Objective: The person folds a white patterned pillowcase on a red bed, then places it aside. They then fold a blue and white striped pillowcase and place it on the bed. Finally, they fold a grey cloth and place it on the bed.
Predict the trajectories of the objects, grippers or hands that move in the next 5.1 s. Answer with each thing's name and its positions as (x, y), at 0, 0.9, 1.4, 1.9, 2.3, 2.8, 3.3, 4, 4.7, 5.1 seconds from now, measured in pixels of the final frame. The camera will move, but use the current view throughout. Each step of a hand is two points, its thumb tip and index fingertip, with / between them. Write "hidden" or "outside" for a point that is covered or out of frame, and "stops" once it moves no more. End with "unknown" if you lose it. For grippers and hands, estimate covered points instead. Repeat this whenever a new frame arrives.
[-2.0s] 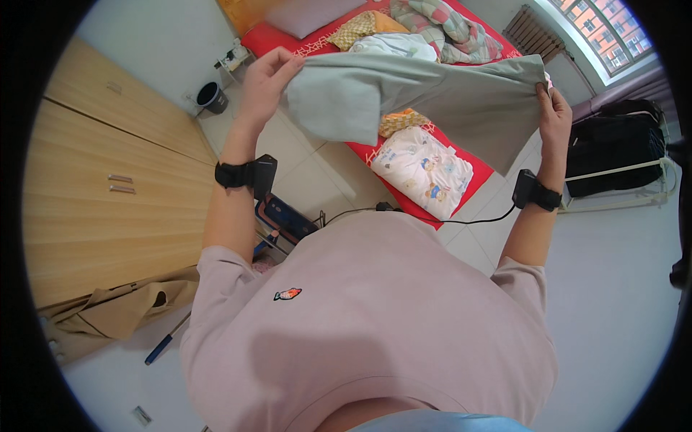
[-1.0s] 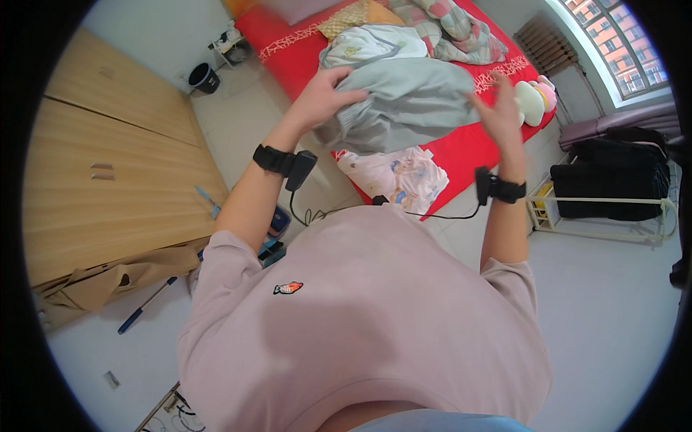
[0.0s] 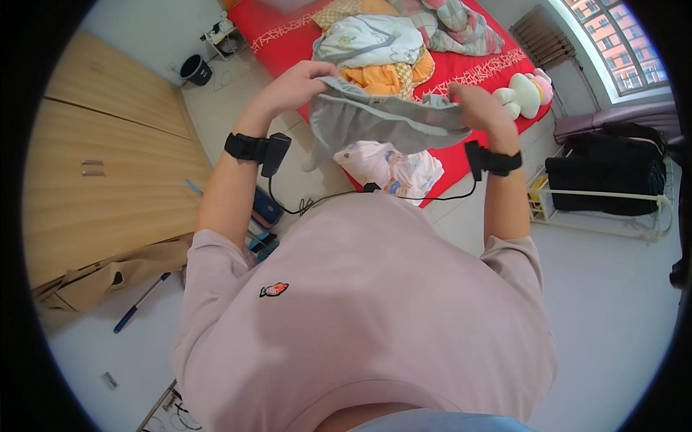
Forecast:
grey shorts: (384, 119) (310, 152) (332, 166) (377, 129) (405, 124) (393, 157) (429, 99) (377, 147) (313, 167) (288, 143)
left hand: (327, 89)/(339, 83) (231, 103)/(248, 96) (282, 96)/(291, 96) (388, 146)/(393, 112) (394, 108)/(413, 70) (377, 128)/(377, 123) (363, 75)/(371, 65) (323, 123)/(333, 114) (274, 127)/(280, 120) (225, 97)/(226, 94)
right hand: (451, 116)/(446, 99) (420, 119)/(413, 104) (431, 136)/(423, 129) (391, 146)/(386, 123) (427, 140)/(422, 102) (437, 140)/(429, 135) (492, 112)/(479, 105) (443, 136)/(432, 133) (388, 165)/(395, 162) (390, 168)/(398, 166)

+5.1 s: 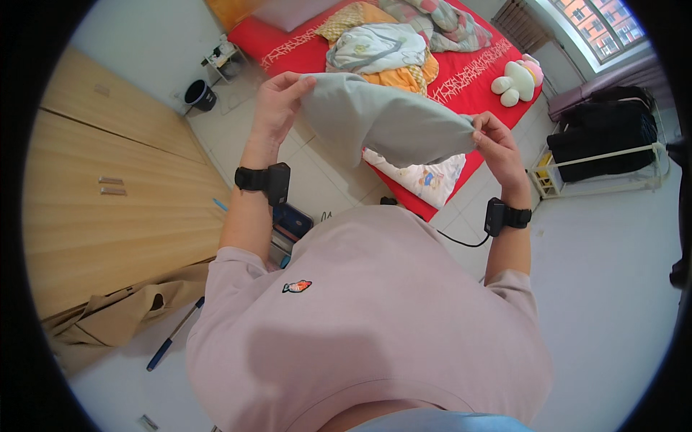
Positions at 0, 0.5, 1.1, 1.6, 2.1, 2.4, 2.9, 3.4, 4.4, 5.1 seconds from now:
grey shorts: (384, 119) (380, 126) (421, 150) (425, 128) (424, 131) (435, 152) (449, 147) (436, 130) (433, 153) (426, 158)
left hand: (308, 80)/(308, 78) (302, 79)/(305, 74) (379, 135)/(385, 139) (365, 91)/(368, 90) (437, 114)/(436, 112) (460, 130)/(459, 123) (408, 142)/(407, 134) (410, 113)/(406, 110) (426, 126)/(415, 120) (352, 136)/(340, 134)
right hand: (473, 133)/(477, 133) (471, 131)/(475, 132) (471, 129)/(475, 130) (504, 131)/(505, 132) (452, 147)/(453, 118) (461, 141)/(454, 127) (499, 138)/(496, 122) (480, 128)/(473, 131) (475, 148)/(464, 138) (458, 187)/(454, 191)

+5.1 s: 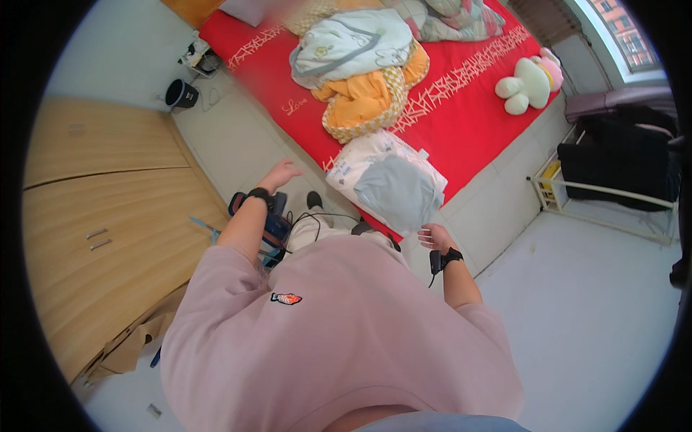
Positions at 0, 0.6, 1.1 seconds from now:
left hand: (301, 172)/(294, 164) (200, 169)/(204, 172) (195, 105)/(198, 107)
right hand: (425, 224)/(422, 225) (327, 80)/(335, 85) (328, 60)/(330, 67)

